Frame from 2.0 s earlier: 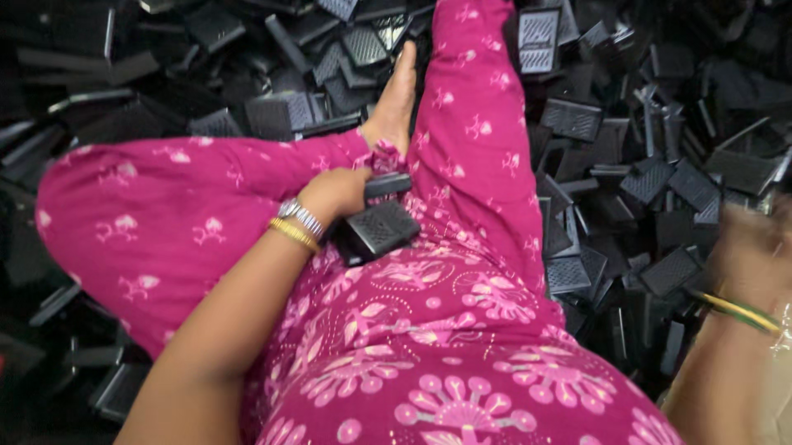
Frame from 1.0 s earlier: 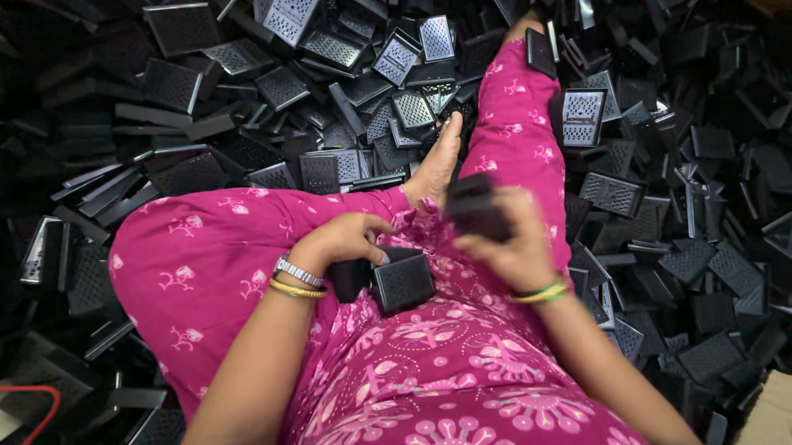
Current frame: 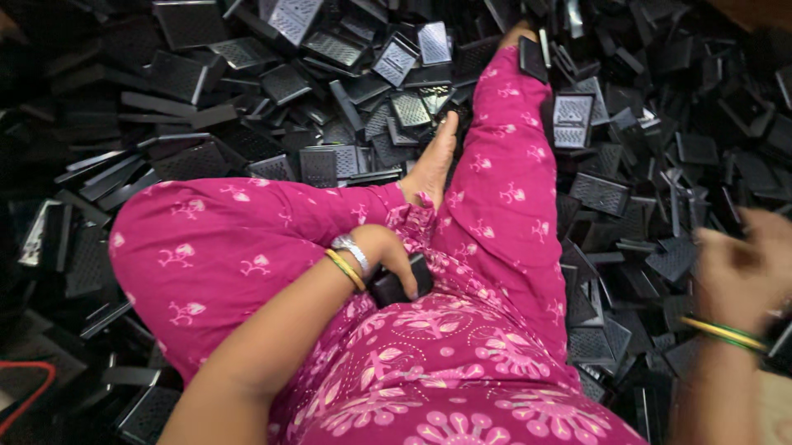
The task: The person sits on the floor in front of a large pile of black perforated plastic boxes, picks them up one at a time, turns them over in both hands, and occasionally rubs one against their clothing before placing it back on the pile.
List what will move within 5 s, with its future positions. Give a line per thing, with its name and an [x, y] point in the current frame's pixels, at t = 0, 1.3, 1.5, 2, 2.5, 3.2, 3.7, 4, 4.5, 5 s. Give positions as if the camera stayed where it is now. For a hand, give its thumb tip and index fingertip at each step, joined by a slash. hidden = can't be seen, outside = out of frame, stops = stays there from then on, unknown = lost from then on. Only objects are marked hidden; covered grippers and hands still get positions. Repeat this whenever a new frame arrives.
black perforated plastic box: [406, 278] [503, 254] [548, 258] hidden hidden hidden hidden hidden hidden hidden
black perforated plastic box: hidden hidden hidden hidden hidden hidden hidden hidden [446, 21] [354, 108]
left hand: [412, 299]/[396, 290] [499, 239]/[464, 169] [534, 264]/[504, 186] [483, 257]/[484, 244] [435, 267]/[416, 248] [365, 236]/[357, 238] [423, 228]/[395, 219] [409, 237]/[384, 235] [350, 147]/[349, 146] [349, 111]/[354, 105]
right hand: [707, 241]/[736, 223] [528, 237]/[496, 223] [599, 259]/[576, 233] [754, 364]/[764, 362] [756, 298]/[763, 292] [555, 260]/[561, 250] [642, 255]/[638, 237] [566, 135]/[566, 124] [452, 38]/[453, 28] [378, 109]/[373, 111]

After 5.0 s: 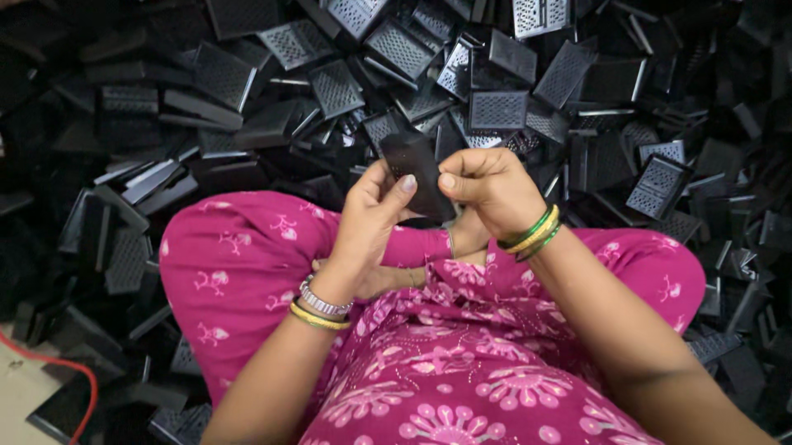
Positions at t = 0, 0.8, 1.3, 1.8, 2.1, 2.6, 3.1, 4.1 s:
black perforated plastic box: [415, 173] [428, 195] [431, 195] [435, 181] outside hidden hidden hidden
black perforated plastic box: [512, 56] [512, 56] [512, 56] [512, 56] [512, 56] [506, 48] [553, 100] [458, 196]
left hand: [409, 180]/[415, 162] [412, 195]/[418, 181] [418, 197]/[422, 185] [418, 179]/[424, 175] [307, 57]/[288, 40] outside [420, 114]/[419, 101] [455, 213]/[434, 153]
right hand: [442, 181]/[436, 181] [476, 188]/[455, 185] [467, 197]/[461, 208] [465, 192]/[462, 205] [481, 172]/[472, 175] [496, 80]/[517, 38] [543, 145]/[570, 94] [467, 223]/[455, 180]

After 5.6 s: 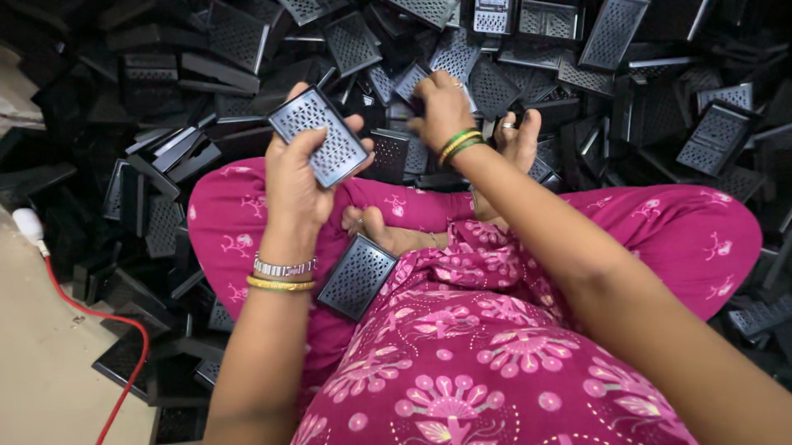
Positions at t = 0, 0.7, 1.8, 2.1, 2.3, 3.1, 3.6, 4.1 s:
black perforated plastic box: [318, 136] [392, 145] [444, 192] [449, 202] [414, 210] hidden hidden hidden
black perforated box half: [415, 84] [427, 167] [456, 192] [457, 202] [422, 211] hidden hidden hidden
black perforated plastic box: hidden hidden hidden hidden hidden [472, 118] [483, 146] [481, 274]
black perforated plastic box: hidden hidden hidden hidden hidden hidden [419, 122] [447, 164]
left hand: [314, 119]/[314, 92] [379, 139]/[388, 99] [448, 209]/[424, 134] [414, 187]/[420, 149] [396, 214]/[404, 188] [439, 145]/[422, 96] [424, 125]/[423, 115] [447, 158]/[441, 111]
right hand: [411, 111]/[417, 87] [437, 212]/[439, 142] [448, 233]/[456, 175] [460, 229]/[447, 196] [461, 207]/[452, 177] [491, 90]/[490, 67] [521, 85]/[473, 79] [487, 191]/[491, 113]

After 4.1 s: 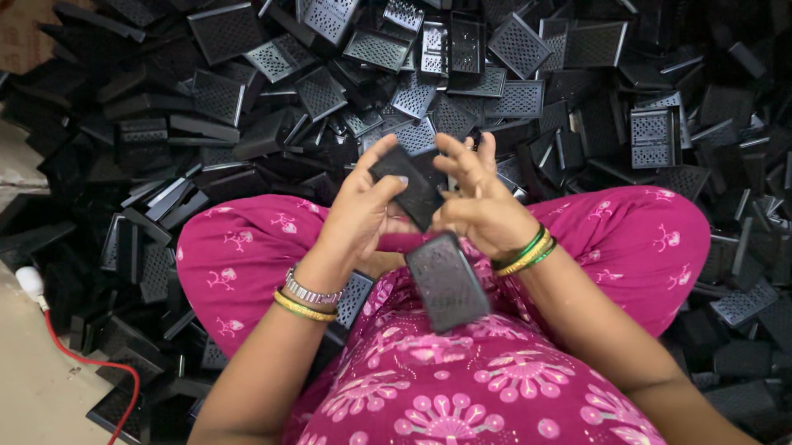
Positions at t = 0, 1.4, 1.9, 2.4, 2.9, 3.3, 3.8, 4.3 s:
black perforated plastic box: [406, 185] [340, 166] [347, 187] [346, 172] [379, 189] [374, 189] [367, 204] [327, 270]
black perforated box half: hidden hidden [406, 146] [387, 171] [390, 185] [394, 190] [374, 200] hidden
left hand: [403, 180]/[396, 141] [297, 174]/[313, 133] [336, 188]/[316, 144] [362, 189]/[330, 134] [390, 209]/[351, 148] [384, 210]/[344, 153] [379, 218]/[342, 160] [305, 319]/[292, 267]
right hand: [441, 205]/[438, 137] [418, 179]/[404, 146] [435, 161]/[416, 120] [420, 185]/[404, 161] [418, 217]/[400, 171] [422, 219]/[407, 179] [397, 240]/[380, 200] [354, 282]/[334, 241]

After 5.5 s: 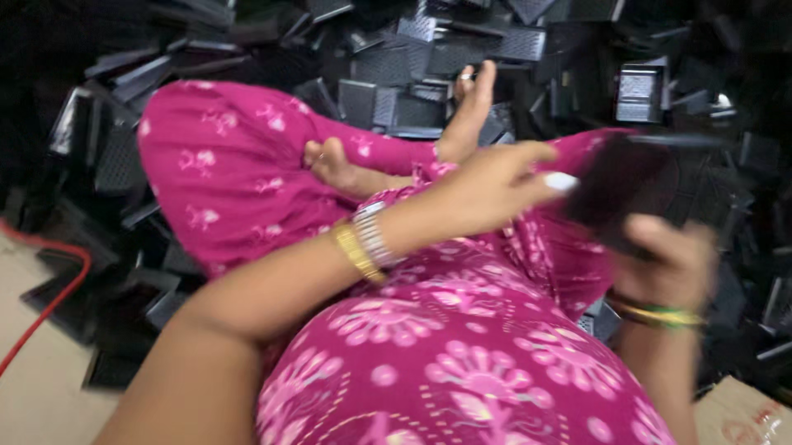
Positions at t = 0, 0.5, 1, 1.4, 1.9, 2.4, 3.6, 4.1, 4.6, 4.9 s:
black perforated plastic box: hidden hidden hidden outside [391, 60] outside hidden hidden hidden hidden
black perforated plastic box: hidden hidden hidden hidden hidden hidden outside [388, 11] [432, 32] [422, 85]
black perforated box half: hidden hidden hidden hidden hidden hidden hidden hidden [391, 36] [403, 78]
left hand: [570, 188]/[555, 165] [675, 317]/[670, 294] [618, 213]/[605, 211] [360, 50]/[343, 33] [374, 50]/[359, 54] [355, 26]/[353, 36] [368, 62]/[365, 59] [375, 58]/[366, 54] [391, 33]/outside [407, 80]/[397, 38]

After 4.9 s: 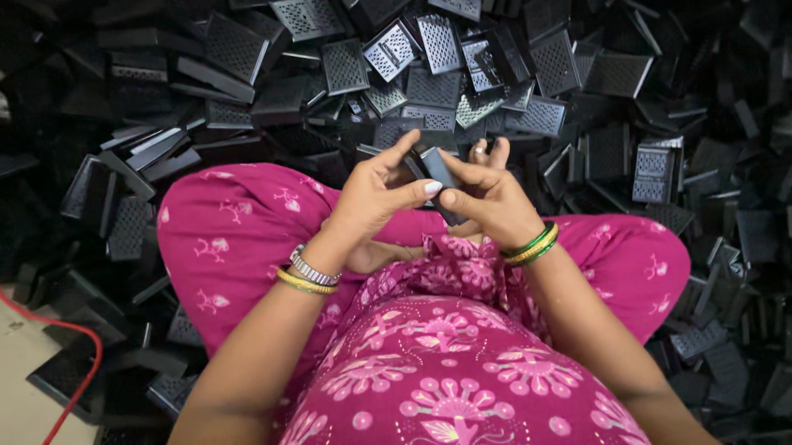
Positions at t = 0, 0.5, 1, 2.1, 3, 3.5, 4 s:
black perforated plastic box: [441, 183] [440, 221] [438, 228] [339, 291] stops
black perforated box half: [422, 176] [427, 215] [423, 222] hidden hidden hidden hidden
black perforated box half: hidden hidden hidden [430, 110] [353, 187] [388, 175] [399, 197]
black perforated box half: hidden hidden hidden hidden hidden [418, 134] [415, 191]
left hand: [427, 184]/[418, 132] [437, 233]/[421, 166] [432, 240]/[417, 180] [366, 213]/[350, 182] [305, 146]/[352, 137] [373, 161]/[367, 126] [394, 191]/[378, 147]
right hand: [446, 198]/[441, 159] [432, 258]/[434, 194] [450, 263]/[439, 213] [441, 123]/[441, 107] [488, 91]/[484, 79] [464, 146]/[458, 124] [440, 227]/[422, 177]

